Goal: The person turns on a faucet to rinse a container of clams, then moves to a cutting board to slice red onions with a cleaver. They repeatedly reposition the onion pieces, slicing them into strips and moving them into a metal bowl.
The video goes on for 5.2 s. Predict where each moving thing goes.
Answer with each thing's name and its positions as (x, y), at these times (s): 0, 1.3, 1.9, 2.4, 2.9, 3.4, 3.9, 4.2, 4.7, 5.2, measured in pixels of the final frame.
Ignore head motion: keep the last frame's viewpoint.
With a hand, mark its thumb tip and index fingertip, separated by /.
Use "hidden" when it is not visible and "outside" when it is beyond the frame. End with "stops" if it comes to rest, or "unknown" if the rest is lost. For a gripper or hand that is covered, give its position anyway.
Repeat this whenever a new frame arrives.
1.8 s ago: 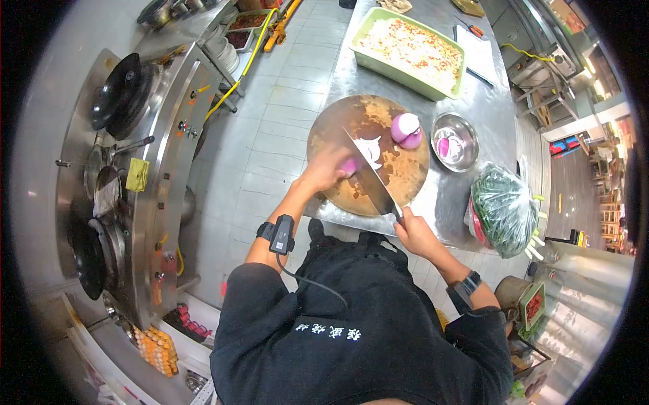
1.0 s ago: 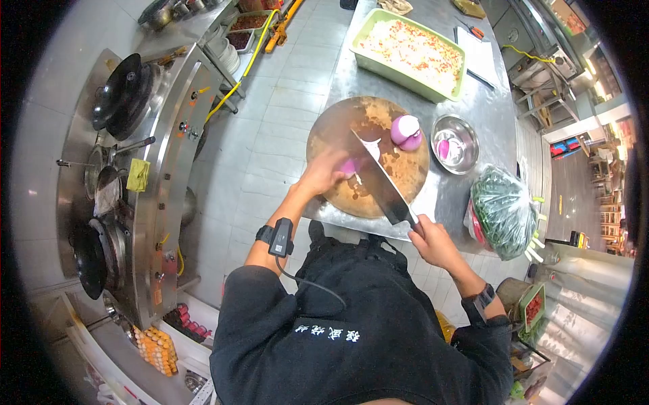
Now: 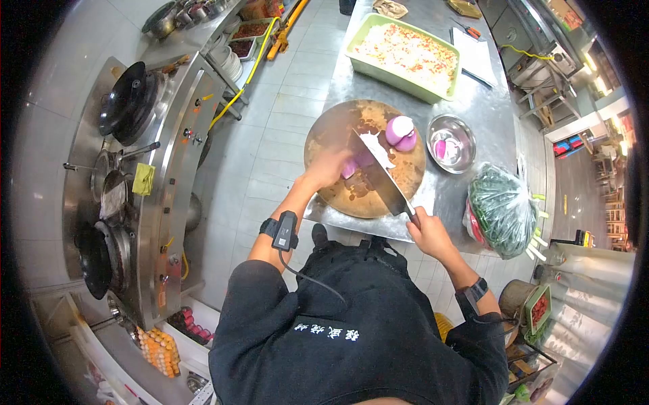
steel cleaver: (385, 182) (379, 179) (368, 179) (373, 179) (368, 181) (368, 181) (374, 185) (367, 181) (386, 179) (397, 203)
left hand: (345, 165)/(352, 153) (345, 165)/(346, 152) (344, 166)/(344, 155) (343, 164)/(342, 157) (338, 165)/(339, 159) (339, 164)/(339, 159) (336, 165)/(336, 161) (337, 163)/(337, 159) (370, 197)/(379, 156) (356, 198)/(377, 156)
right hand: (409, 224)/(415, 216) (406, 225)/(412, 212) (396, 224)/(400, 211) (402, 226)/(408, 216) (396, 225)/(402, 215) (397, 226)/(403, 216) (403, 229)/(409, 220) (391, 224)/(396, 217) (418, 221)/(419, 211) (432, 258)/(432, 250)

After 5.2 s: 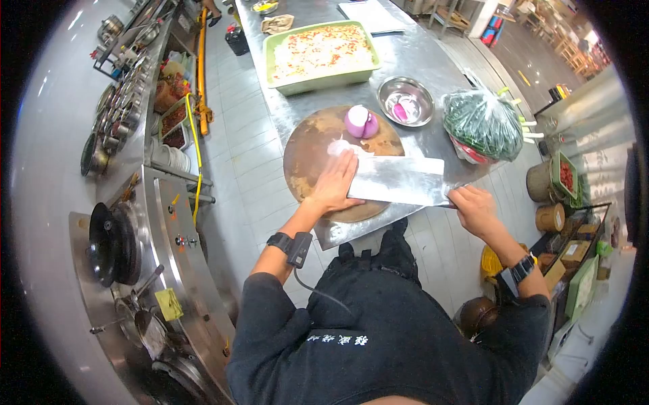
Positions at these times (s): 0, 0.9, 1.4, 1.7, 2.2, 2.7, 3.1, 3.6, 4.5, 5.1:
steel cleaver: (399, 181) (389, 182) (350, 203) (382, 179) (438, 125) (454, 115) (462, 100) (438, 102) (413, 139) (394, 163)
pile of red onion slices: (344, 151) (351, 159) (339, 163) (376, 139) (427, 88) (413, 106) (405, 96) stops
red onion half with white end: (357, 119) (357, 119) (357, 119) (357, 119) (357, 119) (357, 119) (357, 119) (361, 121) (315, 131) (318, 135)
peeled red onion piece: (369, 128) (369, 128) (369, 128) (369, 128) (369, 128) (369, 128) (369, 128) (369, 128) (369, 128) (343, 168)
left hand: (361, 202)/(354, 155) (364, 194)/(370, 162) (357, 187)/(351, 166) (392, 167)/(390, 145) (430, 102)/(423, 89) (416, 93)/(410, 78) (428, 109)/(416, 101) (376, 130)/(371, 106) (349, 139)/(353, 111) (338, 174)/(347, 162)
right hand: (458, 205)/(453, 198) (392, 226)/(392, 231) (356, 236)/(359, 243) (382, 224)/(383, 230) (442, 154)/(444, 163) (460, 158)/(466, 167) (469, 142)/(472, 148) (462, 147)/(462, 151) (441, 183)/(446, 185) (435, 197)/(440, 190)

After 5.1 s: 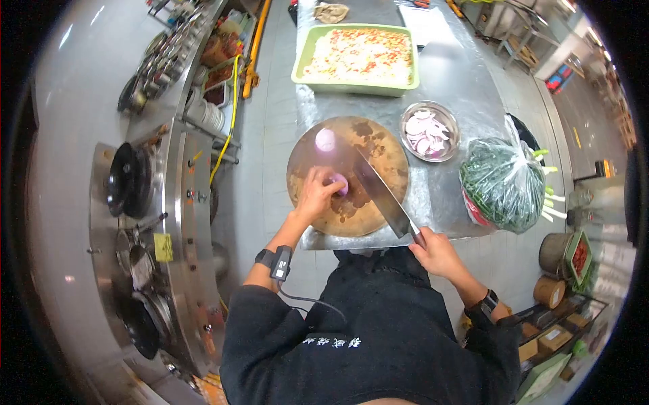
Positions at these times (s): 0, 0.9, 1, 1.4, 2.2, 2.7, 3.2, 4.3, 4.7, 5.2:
steel cleaver: (384, 197) (375, 204) (375, 203) (360, 195) (401, 201) (402, 195) (386, 204) (370, 205) stops
peeled red onion piece: (338, 184) (340, 189) (341, 189) (340, 186) (346, 173) (347, 198) stops
left hand: (330, 189)/(341, 181) (332, 187)/(332, 178) (332, 186)/(332, 178) (341, 194)/(334, 182) (350, 179)/(338, 167) (336, 208)/(345, 197) (340, 201)/(353, 188) (342, 203)/(350, 189) (341, 202)/(346, 189) (341, 203)/(344, 190)
right hand: (411, 246)/(421, 241) (412, 246)/(422, 239) (411, 243)/(422, 237) (392, 231)/(398, 225) (418, 245)/(421, 248) (427, 243)/(433, 230) (421, 250)/(426, 239) (399, 262)/(404, 253) (405, 257)/(407, 249) (399, 265)/(403, 256)

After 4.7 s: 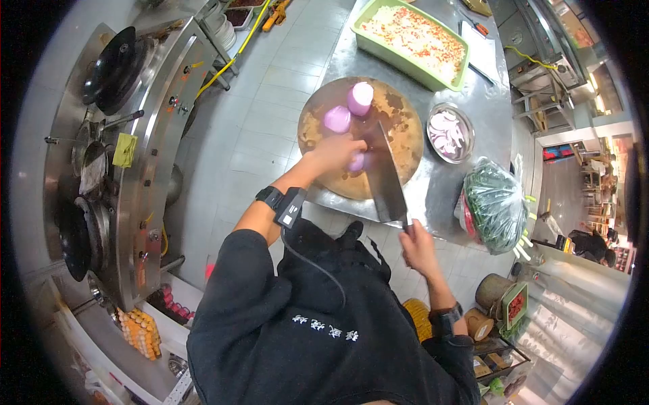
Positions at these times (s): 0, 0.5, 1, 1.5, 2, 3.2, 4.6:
steel cleaver: (384, 176) (378, 178) (379, 175) (371, 174) (375, 180) (365, 177) (384, 182)
left hand: (352, 160)/(362, 149) (351, 160)/(359, 149) (351, 160)/(356, 151) (349, 162)/(354, 154) (348, 159)/(351, 153) (342, 156)/(344, 151) (338, 129)/(344, 114)
right hand: (402, 236)/(406, 228) (391, 242)/(397, 235) (394, 243)/(399, 236) (382, 238)/(386, 229) (386, 246)/(391, 235) (382, 243)/(387, 233) (392, 238)/(397, 233)

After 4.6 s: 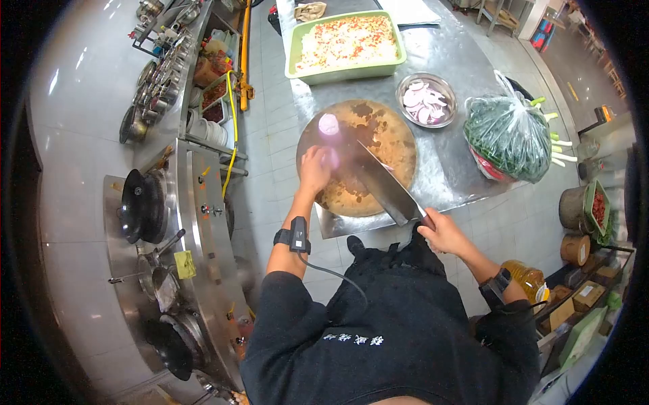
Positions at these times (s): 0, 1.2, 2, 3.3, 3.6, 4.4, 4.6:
steel cleaver: (386, 186) (390, 184) (384, 185) (366, 187) (363, 187) (366, 190) (362, 194)
peeled red onion wedge: (329, 159) (349, 186) (349, 187) stops
left hand: (330, 165)/(327, 150) (343, 190)/(357, 172) (345, 192)/(351, 172) (344, 191)/(343, 173) (344, 191)/(341, 174) stops
right hand: (420, 230)/(424, 222) (428, 218)/(433, 216) (423, 220)/(425, 216) (409, 227)/(413, 215) (408, 227)/(409, 214) stops

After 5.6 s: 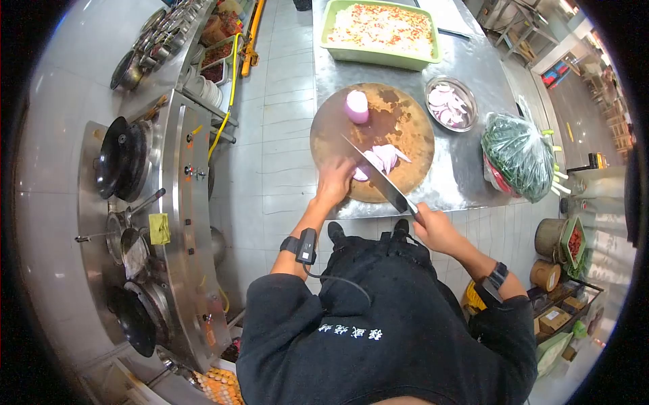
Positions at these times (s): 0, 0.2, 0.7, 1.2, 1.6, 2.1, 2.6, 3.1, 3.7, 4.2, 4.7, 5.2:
steel cleaver: (380, 180) (382, 182) (381, 183) (381, 182) (382, 186) (385, 180) (383, 183) (400, 182) (433, 192) (435, 176) (422, 176) (418, 186)
pile of red onion slices: (385, 158) (385, 158) (385, 158) (385, 158) (385, 158) (385, 158) (385, 158) (385, 158) (393, 156) (392, 157) (394, 159) (399, 150)
left hand: (353, 174)/(354, 164) (353, 173)/(352, 165) (351, 174)/(353, 167) (350, 174)/(351, 168) (349, 174)/(349, 169) (352, 174)/(354, 167) (352, 174)/(352, 169) (322, 144)/(319, 139) (371, 160)/(372, 154) (386, 165)/(367, 147) (400, 170)/(391, 148) (400, 155)/(391, 138)
right hand: (415, 226)/(419, 214) (417, 226)/(421, 216) (414, 226)/(419, 215) (421, 230)/(426, 220) (418, 229)/(420, 219) (423, 225)/(428, 216) (421, 229)/(425, 219) (445, 223)/(448, 216) (479, 225)/(480, 220) (454, 220)/(454, 222) (436, 222)/(436, 223) (431, 221)/(433, 222)

